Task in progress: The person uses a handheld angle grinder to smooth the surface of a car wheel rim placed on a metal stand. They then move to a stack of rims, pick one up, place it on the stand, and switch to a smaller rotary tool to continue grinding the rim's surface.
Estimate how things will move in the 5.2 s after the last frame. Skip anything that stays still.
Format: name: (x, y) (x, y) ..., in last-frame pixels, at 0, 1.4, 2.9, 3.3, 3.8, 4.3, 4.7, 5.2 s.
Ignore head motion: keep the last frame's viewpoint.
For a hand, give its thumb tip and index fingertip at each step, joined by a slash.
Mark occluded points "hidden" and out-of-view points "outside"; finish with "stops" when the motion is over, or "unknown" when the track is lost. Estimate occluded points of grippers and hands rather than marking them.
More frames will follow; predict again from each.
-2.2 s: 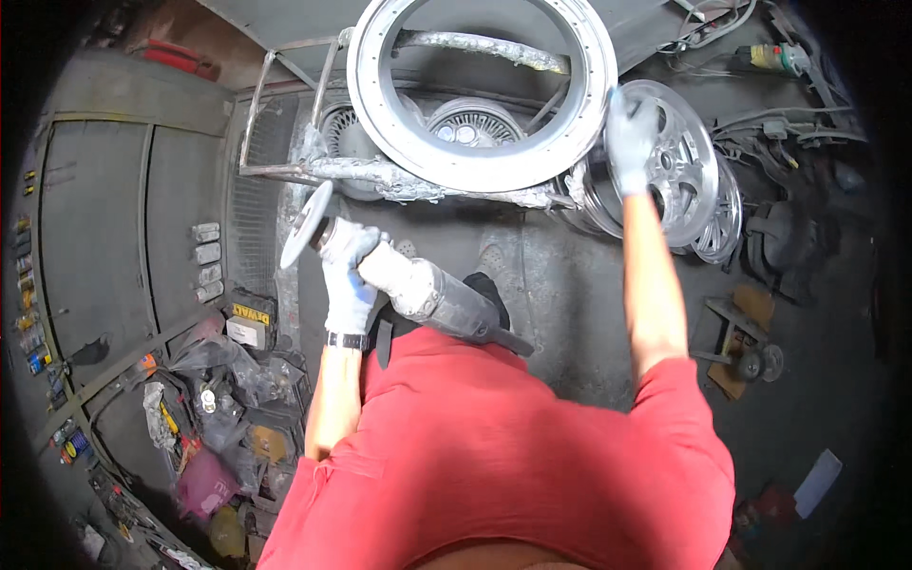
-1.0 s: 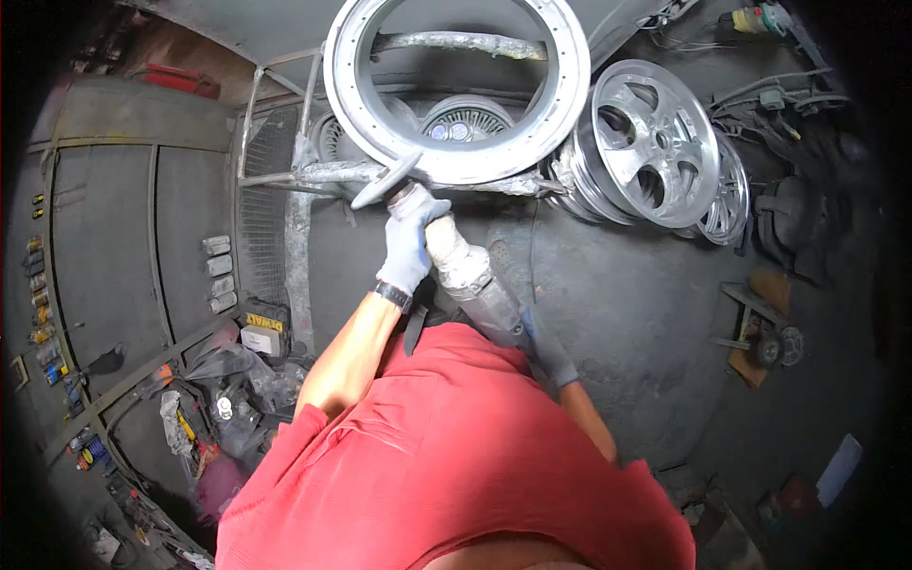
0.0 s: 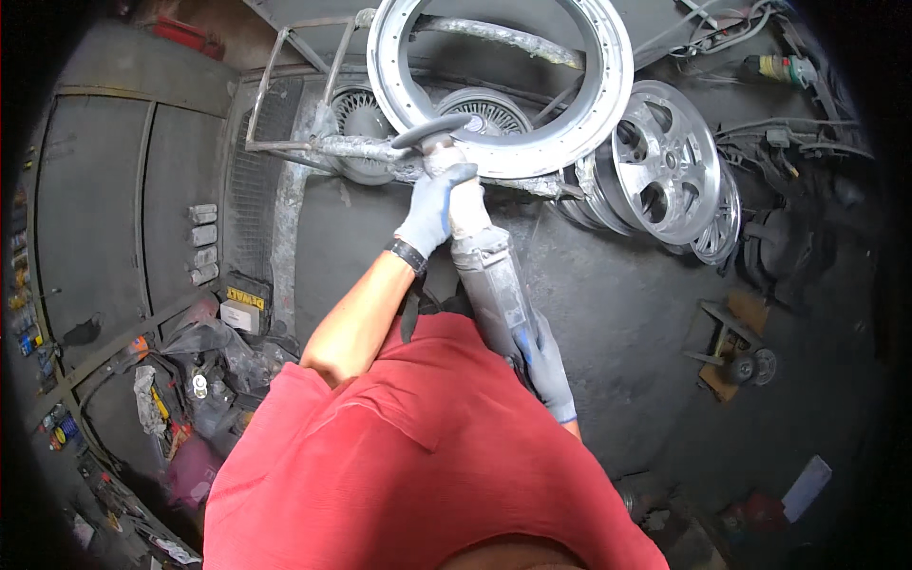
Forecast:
large grey handheld grinder with disc: (482, 254) (505, 265) (532, 278) (483, 274) (465, 260) (556, 275) (496, 268) (486, 260)
left hand: (471, 169)/(469, 168) (496, 206)/(488, 191) (541, 203)/(534, 193) (501, 194)/(496, 182) (481, 178)/(478, 166) (550, 192)/(551, 187) (498, 182)/(497, 175) (488, 174)/(487, 169)
right hand: (521, 330)/(528, 308) (543, 322)/(544, 303) (558, 353)/(548, 339) (501, 352)/(492, 339) (494, 341)/(476, 339) (586, 354)/(577, 342) (523, 350)/(517, 336) (515, 346)/(509, 331)

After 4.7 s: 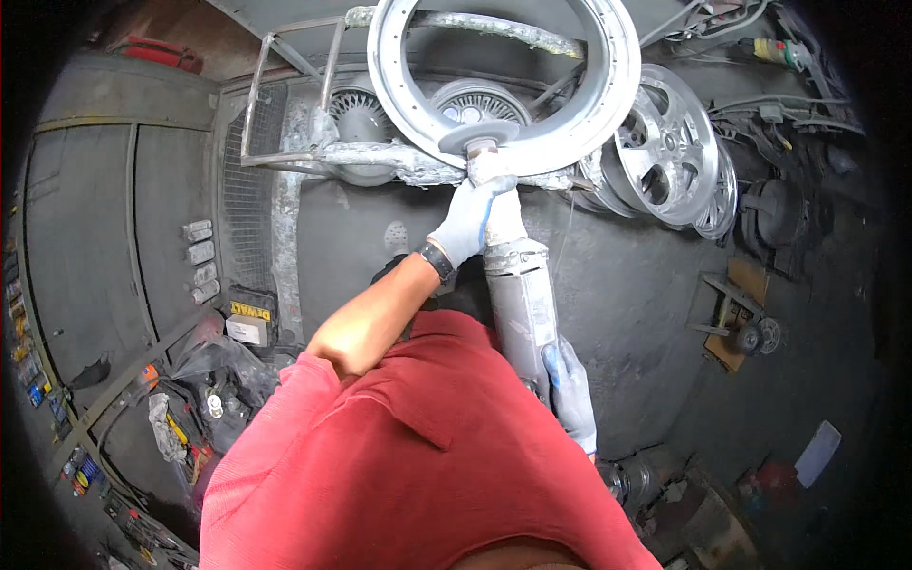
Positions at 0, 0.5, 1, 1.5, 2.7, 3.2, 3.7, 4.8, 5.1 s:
large grey handheld grinder with disc: (516, 266) (505, 260) (529, 270) (507, 255) (591, 267) (547, 269) (582, 271) (515, 252) (572, 266)
left hand: (510, 180)/(507, 171) (500, 172)/(497, 166) (517, 187)/(515, 179) (486, 169)/(483, 162) (568, 182)/(562, 174) (536, 183)/(531, 176) (563, 186)/(557, 177) (493, 167)/(484, 158) (547, 184)/(539, 174)
right hand: (551, 346)/(542, 332) (542, 342)/(533, 327) (565, 348)/(562, 332) (553, 323)/(550, 306) (631, 330)/(623, 314) (583, 346)/(574, 336) (617, 337)/(607, 323) (562, 323)/(549, 313) (615, 328)/(611, 311)

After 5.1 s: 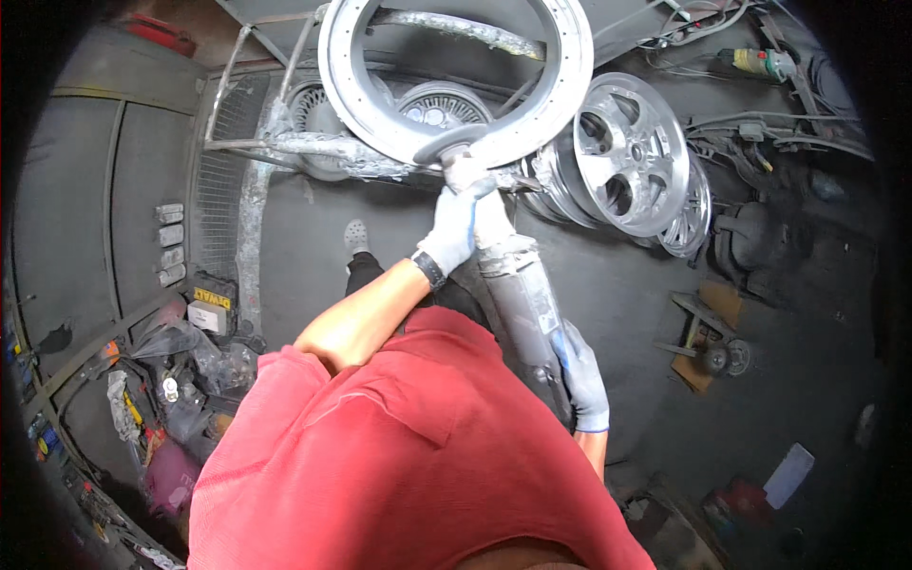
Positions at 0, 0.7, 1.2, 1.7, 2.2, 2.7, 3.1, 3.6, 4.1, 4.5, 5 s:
large grey handheld grinder with disc: (510, 266) (491, 254) (555, 264) (501, 252) (518, 270) (406, 227) (356, 229) (358, 246) (344, 250) (389, 252) (505, 267)
left hand: (490, 182)/(484, 171) (452, 178)/(442, 168) (533, 200)/(518, 178) (469, 195)/(456, 178) (500, 202)/(485, 178) (386, 141)/(377, 129) (301, 172)/(307, 163) (286, 209)/(286, 198) (298, 201)/(296, 187) (361, 183)/(365, 178) (499, 177)/(500, 176)
right hand: (554, 334)/(553, 317) (547, 303)/(541, 286) (594, 315)/(591, 296) (555, 299)/(552, 279) (556, 321)/(549, 307) (451, 287)/(464, 266) (530, 161)/(539, 167) (575, 66)/(588, 82) (427, 234)/(446, 243) (444, 289)/(441, 278) (533, 351)/(538, 320)

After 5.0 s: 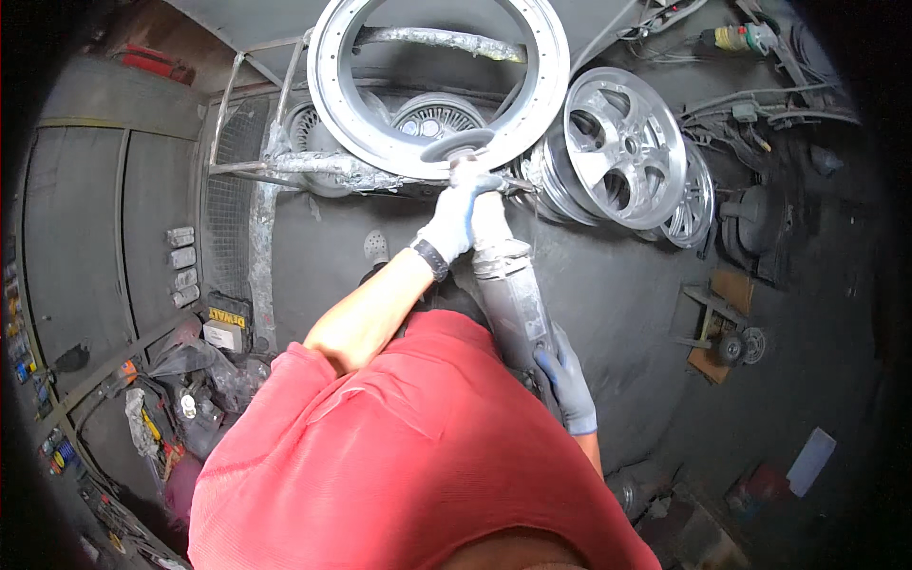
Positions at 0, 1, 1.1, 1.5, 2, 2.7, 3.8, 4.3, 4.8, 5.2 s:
large grey handheld grinder with disc: (503, 268) (447, 265) (467, 277) (482, 278) (460, 267) (440, 261) (264, 169) (252, 112) (271, 119) (269, 110)
spokeless silver wheel rim barrel: (437, 68) (437, 68) (437, 68) (437, 68) (437, 68) (437, 68) (437, 68) (437, 68) (445, 70) (493, 81)
left hand: (491, 181)/(492, 180) (437, 179)/(433, 171) (463, 193)/(455, 183) (471, 202)/(462, 192) (442, 199)/(429, 183) (417, 197)/(408, 185) (221, 139)/(258, 125) (242, 69)/(266, 76) (264, 68)/(282, 75) (262, 112)/(259, 112)
right hand: (535, 349)/(540, 319) (482, 332)/(487, 311) (502, 340)/(509, 319) (519, 337)/(522, 317) (503, 322)/(507, 301) (488, 309)/(490, 291) (338, 264)/(343, 207) (266, 187)/(288, 174) outside outside

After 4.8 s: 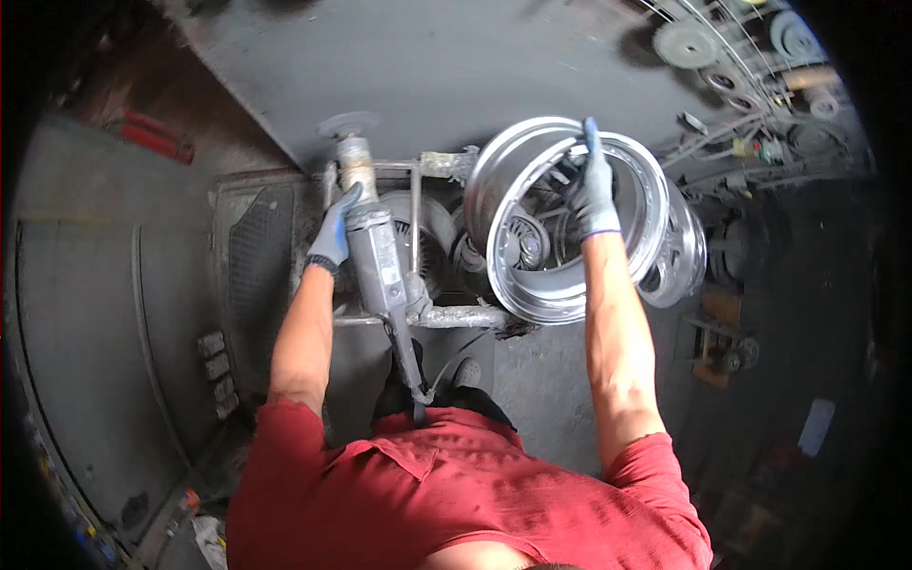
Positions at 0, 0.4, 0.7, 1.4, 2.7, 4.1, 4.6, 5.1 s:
large grey handheld grinder with disc: (373, 249) (376, 257) (397, 306) stops
spokeless silver wheel rim barrel: (570, 224) (574, 209) (567, 189) (561, 313) (529, 514) (607, 356) stops
left hand: (356, 187)/(373, 194) (378, 249)/(357, 240) (386, 400)/(377, 396) (511, 443)/(514, 434) (579, 355)/(573, 352) (592, 370)/(593, 350) (600, 364)/(598, 348) (585, 342)/(580, 343)
right hand: (587, 125)/(571, 139) (575, 107)/(562, 106) (586, 92)/(584, 82) (469, 328)/(450, 321) (522, 534)/(523, 526) (604, 332)/(609, 329) (609, 327)/(607, 324) (563, 455)/(558, 454)

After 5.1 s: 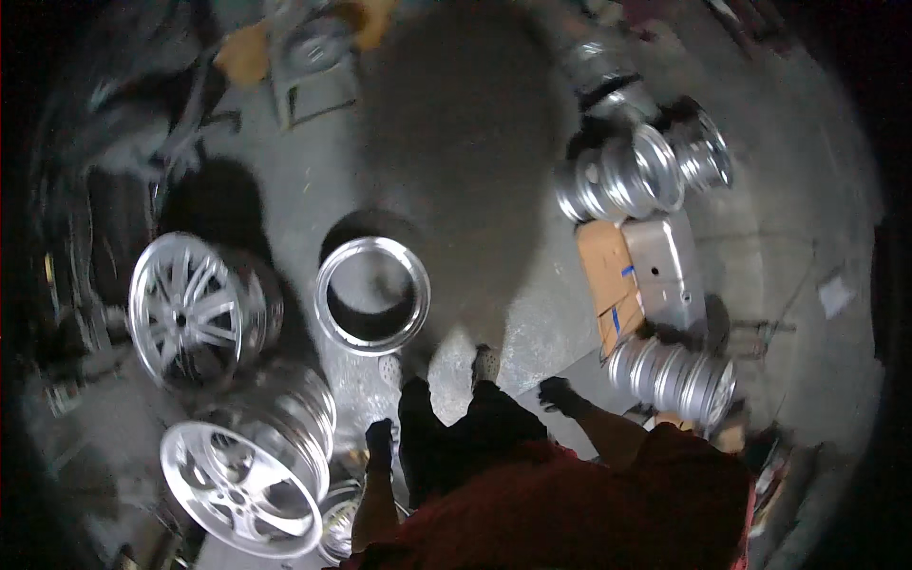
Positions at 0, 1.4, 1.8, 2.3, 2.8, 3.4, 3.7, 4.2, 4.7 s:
spokeless polished wheel rim barrel: (648, 171) (648, 171) (648, 171) (646, 174) (673, 263) (656, 476) (586, 539) outside outside
left hand: (386, 420)/(390, 424) (571, 158)/(567, 164) (611, 128)/(608, 127) (626, 136)/(621, 134) (640, 211)/(632, 205) (625, 417)/(604, 438) (569, 470)/(553, 482) outside outside
right hand: (540, 389)/(539, 389) (644, 246)/(638, 245) (637, 228)/(633, 243) (636, 225)/(632, 234) (660, 321)/(655, 326) (631, 473)/(622, 479) (549, 544)/(530, 552) outside outside

